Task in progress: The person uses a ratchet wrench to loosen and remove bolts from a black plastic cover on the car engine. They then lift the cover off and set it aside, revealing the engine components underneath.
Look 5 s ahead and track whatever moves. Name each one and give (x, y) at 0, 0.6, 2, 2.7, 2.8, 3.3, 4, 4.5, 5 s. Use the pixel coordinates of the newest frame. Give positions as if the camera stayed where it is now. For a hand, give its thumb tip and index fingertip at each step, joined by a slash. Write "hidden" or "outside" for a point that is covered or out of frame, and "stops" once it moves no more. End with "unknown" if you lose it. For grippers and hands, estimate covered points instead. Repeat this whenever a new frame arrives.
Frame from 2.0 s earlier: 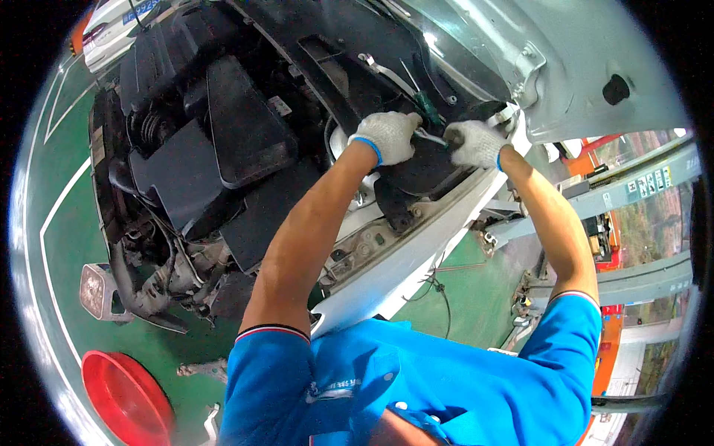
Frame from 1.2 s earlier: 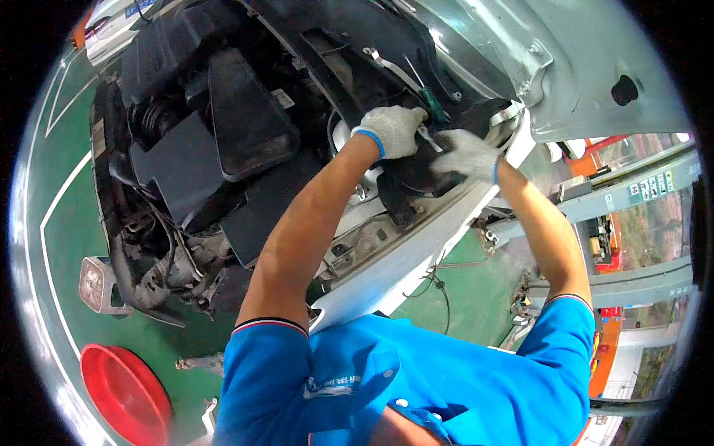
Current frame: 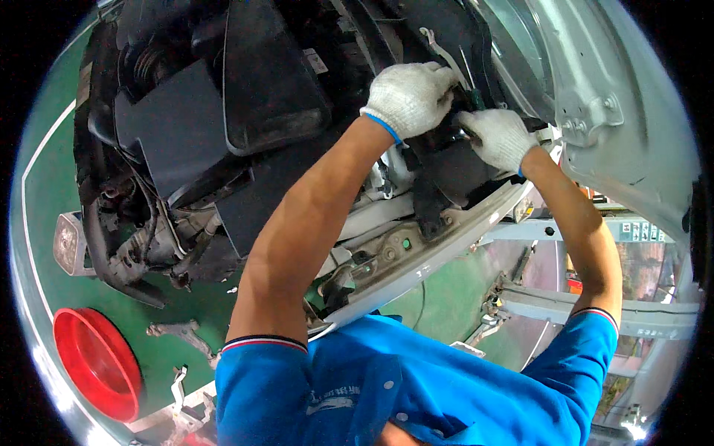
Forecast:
ratchet wrench with green handle: (482, 143) (479, 168) (499, 167) (484, 146) (486, 175) (482, 175) (489, 167) (477, 153) (483, 139)
left hand: (450, 95)/(449, 80) (448, 96)/(450, 81) (460, 93)/(455, 84) (453, 91)/(455, 76) (453, 94)/(456, 79) (452, 93)/(453, 79) (454, 136)/(457, 131) (453, 134)/(459, 128) (449, 132)/(458, 123)
right hand: (477, 139)/(470, 122) (458, 155)/(462, 144) (477, 151)/(470, 128) (474, 144)/(466, 128) (472, 154)/(465, 140) (462, 153)/(465, 131) (469, 160)/(465, 140) (474, 160)/(470, 140) (480, 155)/(481, 134)

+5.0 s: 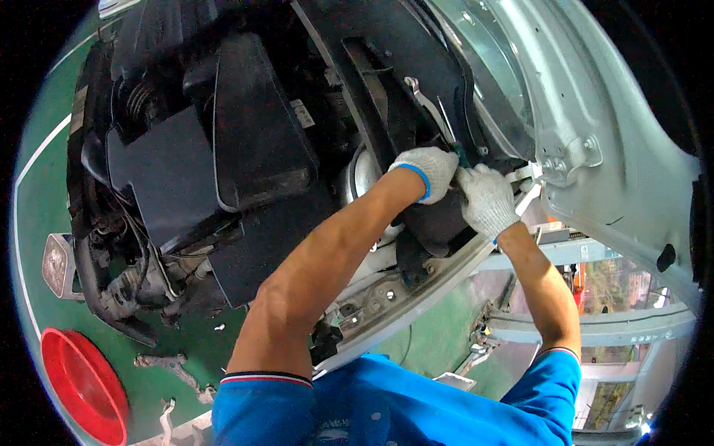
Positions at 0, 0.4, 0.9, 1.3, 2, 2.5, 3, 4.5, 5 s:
ratchet wrench with green handle: (466, 185) (467, 184) (450, 210) (449, 209) (452, 203) (464, 192) (464, 187) (471, 187) (464, 200)
right hand: (463, 201)/(465, 180) (465, 199)/(462, 181) (447, 208)/(445, 192) (442, 209)/(438, 184) (448, 216)/(446, 189) (462, 209)/(463, 180) (458, 197)/(461, 178) (469, 215)/(471, 183) (459, 214)/(459, 177)

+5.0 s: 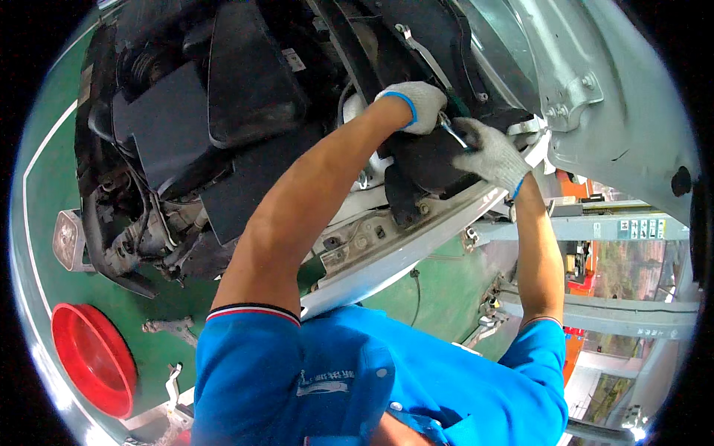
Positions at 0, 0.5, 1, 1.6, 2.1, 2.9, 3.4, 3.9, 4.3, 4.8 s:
ratchet wrench with green handle: (462, 143) (463, 137) (488, 127) (491, 187) (473, 185) (468, 183) (460, 179) (456, 181) stops
long chrome socket: hidden hidden (462, 114) (478, 169) (456, 173) (440, 171) (430, 169) (427, 170) stops
left hand: (423, 120)/(430, 115) (426, 121)/(440, 113) (441, 109)/(447, 86) (418, 127)/(423, 127) (412, 123)/(417, 124) (406, 124)/(415, 120) (402, 126)/(408, 121) (401, 123)/(408, 119) (402, 122)/(411, 119) (400, 124)/(405, 117)
right hand: (457, 156)/(457, 121) (455, 142)/(455, 117) (479, 126)/(479, 119) (483, 182)/(481, 179) (467, 186)/(466, 179) (458, 186)/(455, 178) (452, 184)/(450, 175) stops

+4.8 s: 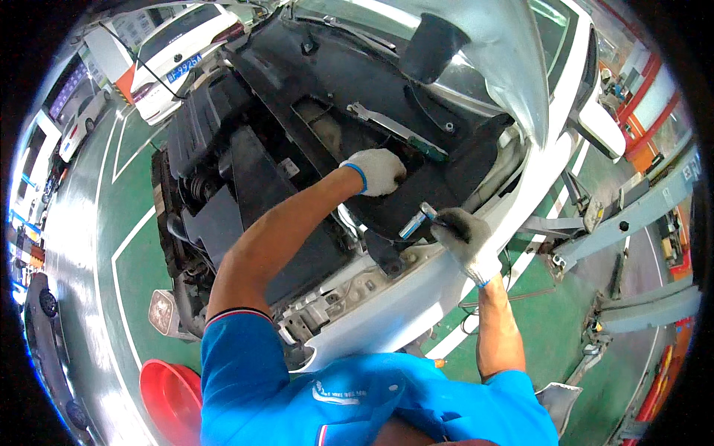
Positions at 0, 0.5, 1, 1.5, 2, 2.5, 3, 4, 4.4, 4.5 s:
ratchet wrench with green handle: (443, 225) (439, 224) (437, 225) (448, 217) (437, 235) (444, 235) (467, 239) (448, 240) (425, 253) (422, 254)
long chrome socket: (412, 225) (408, 225) (405, 225) (415, 208) (412, 210) (430, 202) (393, 152) (339, 90) stops
short chrome socket: hidden hidden hidden hidden hidden hidden hidden (398, 180) (403, 219) (400, 222)
left hand: (390, 187)/(398, 178) (391, 183)/(393, 174) (333, 92)/(328, 85) (399, 183)/(398, 157) (407, 218)/(417, 196) (418, 215)/(427, 199) (333, 92)/(333, 80) (391, 188)/(395, 170) (393, 234)/(396, 212) (395, 235)/(398, 213)
right hand: (437, 229)/(438, 218) (434, 230)/(436, 217) (430, 231)/(434, 216) (438, 219)/(439, 207) (430, 205)/(422, 218) (448, 205)/(435, 214) (478, 220)/(461, 221) (452, 212)/(439, 224) (427, 217)/(410, 230) (423, 220)/(407, 231)

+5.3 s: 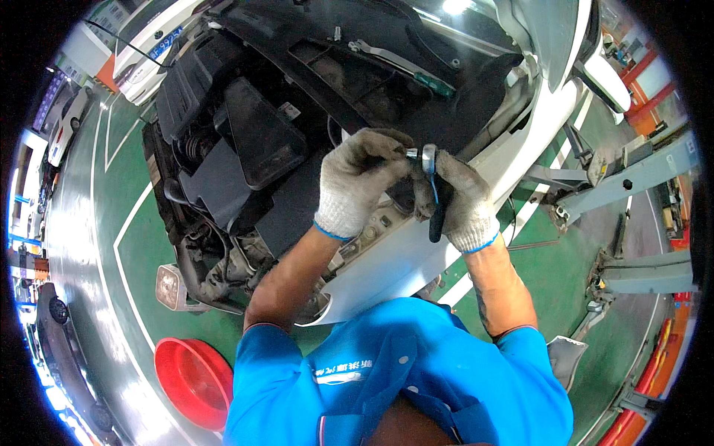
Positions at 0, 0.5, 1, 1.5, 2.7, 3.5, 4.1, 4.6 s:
ratchet wrench with green handle: (434, 193) (438, 191) (414, 133) (418, 106) (371, 77) (374, 91) (460, 123) (464, 156)
short chrome socket: (412, 153) (407, 163) hidden hidden hidden hidden (438, 149) (444, 180)
left hand: (404, 168)/(400, 154) (396, 171)/(395, 149) (373, 123)/(369, 94) (368, 95)/(370, 80) (387, 110)/(370, 93) (356, 97)/(346, 83) (378, 104)/(378, 101) (369, 101)/(365, 99)
right hand: (444, 152)/(420, 167) (426, 156)/(417, 172) (416, 146)/(422, 133) (415, 113)/(422, 112) (333, 54)/(334, 50) (336, 71)/(337, 61) (467, 73)/(458, 62) (473, 111)/(467, 97)

